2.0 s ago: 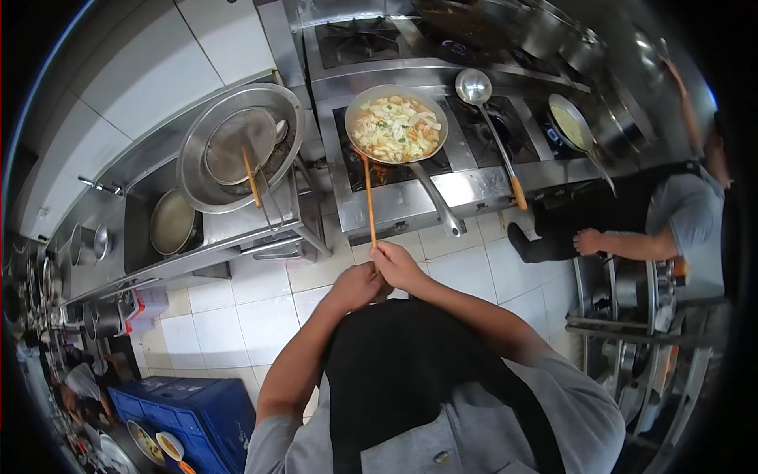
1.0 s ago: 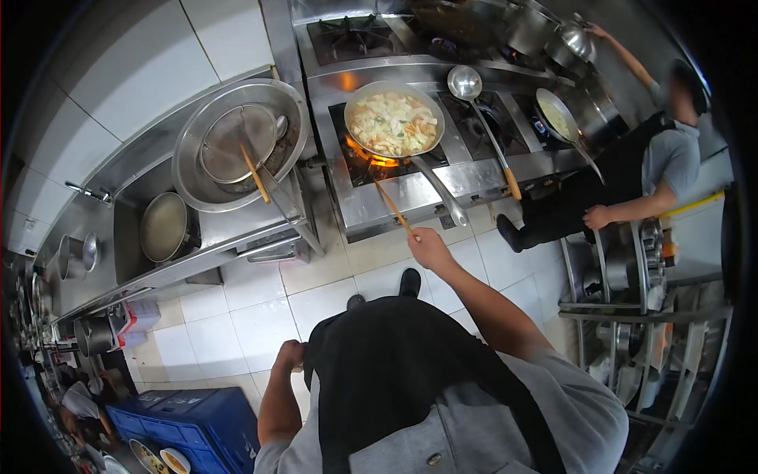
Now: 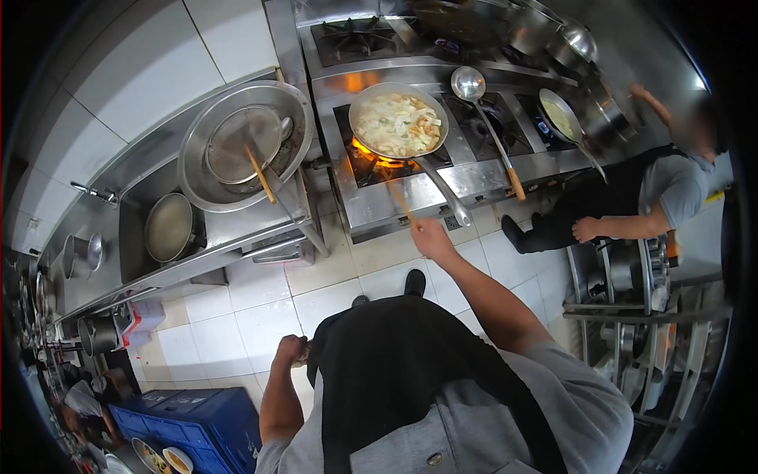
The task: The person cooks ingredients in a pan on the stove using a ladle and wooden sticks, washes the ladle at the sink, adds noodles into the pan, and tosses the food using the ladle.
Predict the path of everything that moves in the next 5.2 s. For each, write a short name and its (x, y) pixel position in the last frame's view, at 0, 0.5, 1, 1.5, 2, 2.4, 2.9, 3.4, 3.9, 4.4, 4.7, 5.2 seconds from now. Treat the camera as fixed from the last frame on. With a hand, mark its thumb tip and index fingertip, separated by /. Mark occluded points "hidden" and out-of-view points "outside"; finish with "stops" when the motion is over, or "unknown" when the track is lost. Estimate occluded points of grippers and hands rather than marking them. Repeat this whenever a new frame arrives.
long wooden stick: (402, 204) (406, 200) (409, 201) (395, 196) (391, 200) (394, 202) (408, 204) (397, 214) (389, 206) (397, 206) (403, 212) (301, 165)
right hand: (413, 226)/(415, 233) (415, 228)/(416, 239) (417, 226)/(417, 234) (415, 225)/(417, 236) (408, 228)/(408, 237) (408, 230)/(406, 237) (417, 233)/(416, 241) (407, 236)/(407, 242) (406, 236)/(405, 240) (406, 234)/(403, 238) (413, 247)/(411, 254) (302, 178)/(307, 184)

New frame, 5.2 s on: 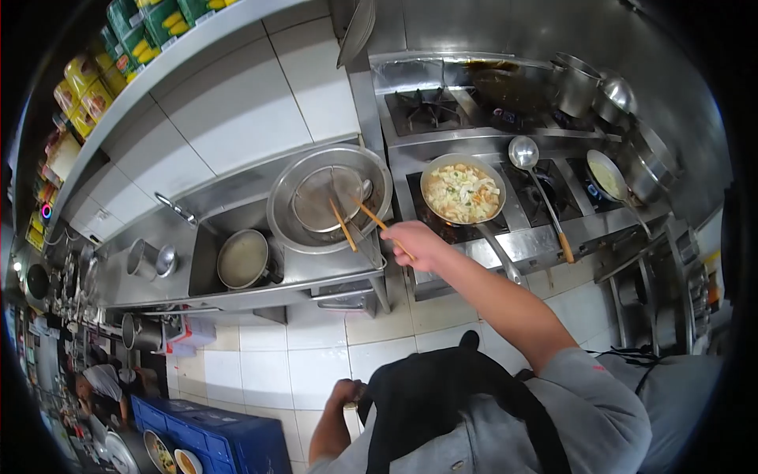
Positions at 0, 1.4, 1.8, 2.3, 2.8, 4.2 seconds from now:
long wooden stick: (379, 223) (351, 219) stops
metal ladle with wooden handle: (546, 198) (546, 198) (546, 198) (546, 198) (546, 198) (551, 224)
crumpled tan cloth: (354, 398) (431, 369) (456, 339) (440, 451) (499, 329) (545, 234)
left hand: (360, 389)/(360, 386) (427, 356)/(433, 356) (442, 336)/(448, 324) (428, 463)/(426, 452) (504, 326)/(500, 329) (523, 249)/(520, 260)
right hand: (383, 233)/(387, 238) (511, 329)/(515, 331) (536, 320)/(540, 319) (509, 309)/(511, 309) (529, 315)/(522, 309) (594, 257)/(590, 251)

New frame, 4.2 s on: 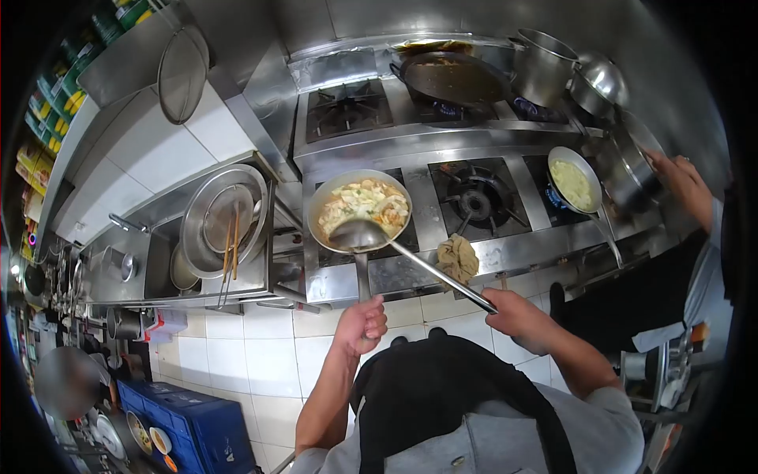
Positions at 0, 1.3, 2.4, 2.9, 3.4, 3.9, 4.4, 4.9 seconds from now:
metal ladle with wooden handle: (426, 267) (410, 234) (428, 255) (427, 233) (423, 261) (416, 232) (427, 260) (436, 247)
left hand: (379, 296)/(370, 310) (386, 295)/(380, 305) (380, 304)/(375, 306) (386, 305)/(380, 307) (390, 303)/(383, 305) (390, 300)/(384, 304) (378, 298)/(373, 300) (392, 303)/(387, 305)
right hand: (491, 313)/(489, 303) (464, 271)/(458, 262) (484, 293)/(479, 283) (482, 278)/(480, 267) (485, 296)/(484, 288) (469, 275)/(465, 265) (487, 294)/(485, 286) (492, 284)/(489, 274)

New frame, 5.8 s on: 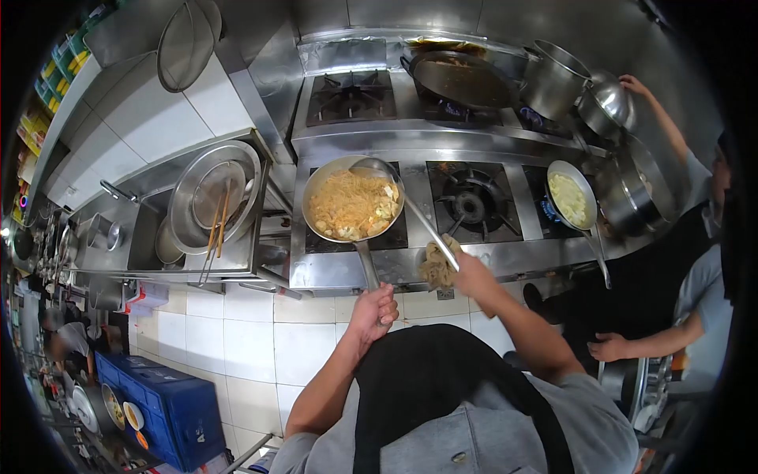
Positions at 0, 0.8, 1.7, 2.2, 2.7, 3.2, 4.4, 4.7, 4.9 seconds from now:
metal ladle with wooden handle: (422, 218) (408, 231) (411, 238) (407, 240) (388, 229) (397, 210) (412, 247) (408, 254) (413, 260)
left hand: (390, 286)/(382, 291) (383, 286)/(376, 295) (374, 304)/(367, 310) (371, 312)/(365, 312) (372, 290)/(366, 296) (371, 288)/(364, 296) (372, 287)/(364, 296) (368, 287)/(357, 302) (364, 291)/(356, 299)
right hand: (460, 274)/(457, 266) (467, 278)/(464, 270) (475, 281)/(471, 274) (464, 281)/(462, 273) (436, 270)/(433, 262) (446, 257)/(445, 248) (451, 306)/(456, 300) (462, 311)/(460, 303) (466, 315)/(465, 306)

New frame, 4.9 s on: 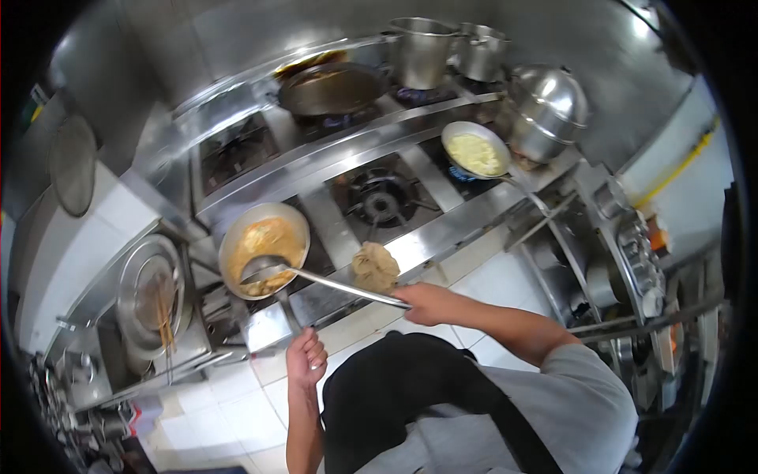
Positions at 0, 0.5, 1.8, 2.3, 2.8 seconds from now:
frying pan with noodles and vegetables: (264, 250) (272, 268) (255, 253) (251, 253) (237, 238)
metal ladle with wooden handle: (335, 284) (335, 288) (309, 268) (313, 283) (314, 266)
left hand: (308, 330)/(304, 340) (321, 362)/(316, 366) (308, 323)/(306, 333) (308, 322)/(304, 335) (294, 329)/(289, 333)
right hand: (408, 311)/(404, 303) (406, 304)/(401, 296) (374, 289)/(369, 281) (381, 319)/(381, 312) (385, 292)/(382, 285)

